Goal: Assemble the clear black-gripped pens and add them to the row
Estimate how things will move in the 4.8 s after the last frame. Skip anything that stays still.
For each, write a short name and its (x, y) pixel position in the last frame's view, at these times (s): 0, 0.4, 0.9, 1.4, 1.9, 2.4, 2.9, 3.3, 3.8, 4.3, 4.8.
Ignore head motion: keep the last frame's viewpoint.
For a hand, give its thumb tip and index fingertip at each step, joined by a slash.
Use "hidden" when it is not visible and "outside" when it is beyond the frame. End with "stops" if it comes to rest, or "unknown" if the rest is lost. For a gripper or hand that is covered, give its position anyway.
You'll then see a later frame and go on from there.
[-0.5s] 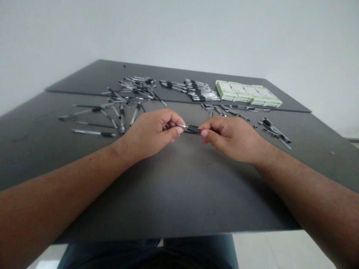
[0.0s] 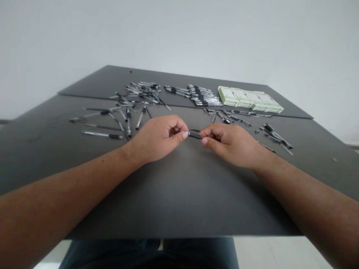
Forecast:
clear pen with black grip: (196, 136) (198, 138) (219, 113) (237, 108) (225, 124) (222, 127) (209, 144) (211, 142) (215, 127) (206, 130) (203, 134)
clear pen cap: hidden hidden hidden hidden hidden (216, 126) (198, 147) (198, 143) (184, 122) (185, 122) (190, 130)
left hand: (186, 134)/(184, 135) (186, 134)/(187, 137) (180, 133)/(184, 133) (183, 136)/(183, 136) (182, 137)/(184, 138) (185, 140)/(187, 138) (190, 149)/(191, 148) (191, 144)/(191, 144) (182, 124)/(180, 122) (182, 124)/(181, 123) (189, 133)/(186, 130)
right hand: (202, 140)/(199, 141) (202, 142)/(202, 144) (219, 120)/(218, 119) (236, 114)/(234, 109) (222, 130)/(225, 131) (215, 133)/(217, 129) (201, 149)/(202, 146) (200, 148)/(202, 146) (214, 132)/(209, 132) (209, 133)/(201, 131) (207, 137)/(197, 134)

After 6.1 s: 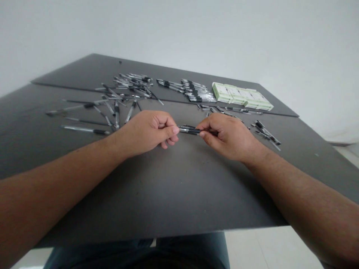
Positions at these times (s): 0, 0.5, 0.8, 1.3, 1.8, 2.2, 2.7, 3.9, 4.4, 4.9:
clear pen with black grip: (195, 131) (196, 128) (203, 119) (187, 98) (169, 86) hidden hidden hidden hidden hidden
clear pen cap: (184, 130) (184, 126) (192, 116) (178, 97) hidden hidden hidden hidden hidden hidden
clear pen barrel with black grip: hidden hidden hidden hidden hidden hidden hidden (242, 106) (216, 126) (216, 121)
thin ink refill: (197, 128) (197, 128) (197, 128) (197, 128) (197, 128) (197, 128) (197, 128) (197, 128) (197, 128) (198, 118)
left hand: (182, 132)/(175, 137) (179, 128)/(173, 134) (182, 141)/(176, 145) (186, 146)/(182, 149) (187, 147)/(181, 150) (186, 147)/(182, 150) (181, 146)/(179, 149) (180, 148)/(176, 150) (179, 148)/(177, 150) (177, 134)/(174, 136)
right hand: (202, 133)/(198, 133) (202, 131)/(199, 131) (211, 124)/(206, 122) (193, 101)/(189, 99) (173, 90)/(173, 90) (183, 82)/(182, 83) (244, 108)/(241, 109) (246, 111)/(238, 110) (213, 132)/(214, 132) (213, 126)/(212, 128)

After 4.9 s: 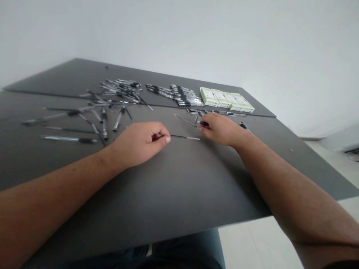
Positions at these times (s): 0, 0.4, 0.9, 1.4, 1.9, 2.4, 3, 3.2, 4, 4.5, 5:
clear pen barrel with black grip: (204, 124) (197, 132) (197, 132) (200, 121) (197, 124) (197, 125) (197, 126) (194, 128) (181, 139) (186, 133) (239, 111)
thin ink refill: (187, 122) (178, 133) (177, 133) (168, 115) (173, 121) (173, 121) (175, 122) (176, 126) hidden hidden hidden
left hand: (167, 139)/(164, 141) (165, 130)/(164, 132) (162, 129)/(159, 135) (145, 111)/(145, 116) (154, 115)/(150, 121) (154, 115)/(150, 121) (156, 118)/(153, 124) (159, 123)/(158, 128) (165, 140)/(167, 141) stops
right hand: (201, 129)/(201, 131) (193, 137)/(192, 138) (193, 138)/(191, 137) (203, 125)/(199, 123) (199, 128)/(195, 127) (199, 128)/(195, 127) (199, 129)/(194, 128) (197, 130)/(191, 129) (186, 142)/(182, 141) (189, 138)/(186, 136) (231, 118)/(234, 118)

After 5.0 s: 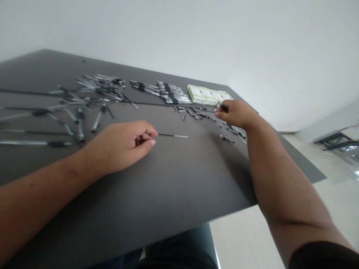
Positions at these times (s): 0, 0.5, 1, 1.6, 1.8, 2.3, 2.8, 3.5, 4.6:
clear pen barrel with black grip: (224, 108) (224, 118) (224, 118) (201, 116) (180, 131) (176, 132) (176, 133) (172, 135) (166, 138)
silver pen tip: hidden hidden hidden hidden (171, 142) (165, 144) (157, 138) (158, 133) (158, 137)
left hand: (151, 141)/(153, 138) (152, 145)/(153, 140) (153, 145)/(154, 142) (154, 145)/(156, 140) (157, 147)/(163, 139) (160, 146)/(162, 145) (154, 140)/(154, 140) (155, 134)/(153, 132) (156, 138)/(156, 139)
right hand: (218, 115)/(220, 115) (221, 127)/(223, 126) (224, 128)/(222, 127) (196, 127)/(196, 123) (174, 145)/(175, 139) (164, 148)/(169, 140) (165, 147)/(166, 140) (169, 137)/(164, 139) (167, 140)/(166, 142)

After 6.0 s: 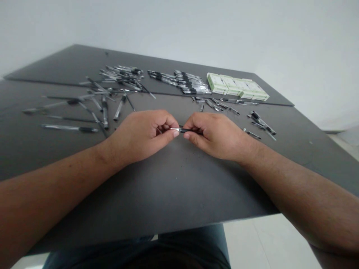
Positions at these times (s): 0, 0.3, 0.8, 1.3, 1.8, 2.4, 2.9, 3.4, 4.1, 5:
clear pen barrel with black grip: (185, 131) (183, 132) (183, 130) (184, 135) (205, 108) (205, 114) (205, 114) (203, 110) (192, 121) (191, 121)
silver pen tip: (176, 129) (175, 130) (174, 128) (175, 133) (196, 104) (195, 112) (195, 111) (194, 106) (180, 116) hidden
clear pen cap: hidden hidden hidden hidden hidden hidden hidden (200, 113) (178, 127) (176, 118)
left hand: (173, 132)/(174, 132) (173, 131)/(172, 133) (173, 129)/(169, 132) (172, 131)/(171, 137) (167, 125)/(168, 124) (169, 129)/(169, 128) (170, 129)/(169, 130) (170, 130)/(171, 128) (172, 127)/(174, 127) (167, 117)/(169, 116)
right hand: (185, 135)/(184, 134) (184, 136)/(183, 136) (185, 136)/(189, 137) (185, 141)/(192, 145) (204, 114)/(198, 103) (204, 118)/(204, 117) (205, 117)/(202, 116) (205, 117)/(202, 112) (190, 131)/(191, 124) (195, 126)/(193, 125)

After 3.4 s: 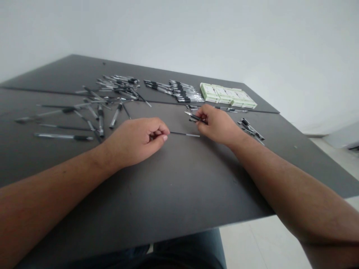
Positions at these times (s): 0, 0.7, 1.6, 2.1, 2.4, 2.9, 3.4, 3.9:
clear pen barrel with black grip: (197, 118) (185, 129) (184, 128) (182, 131) (183, 132) (181, 133) (186, 126) (178, 99)
silver pen tip: (188, 114) (174, 124) hidden hidden hidden hidden hidden hidden
clear pen cap: (194, 120) (173, 134) (171, 126) (172, 130) (173, 131) (173, 133) (176, 123) (170, 96)
left hand: (165, 138)/(166, 135) (167, 134)/(168, 134) (162, 125)/(164, 124) (166, 130)/(168, 129) (166, 132)/(168, 132) (167, 134)/(169, 136) (165, 127)/(165, 130) (171, 133)/(170, 139)
right hand: (198, 125)/(195, 120) (183, 138)/(184, 131) (189, 133)/(186, 132) (187, 134)/(185, 134) (187, 134)/(186, 134) (187, 135)/(185, 136) (191, 128)/(189, 129) (183, 101)/(179, 100)

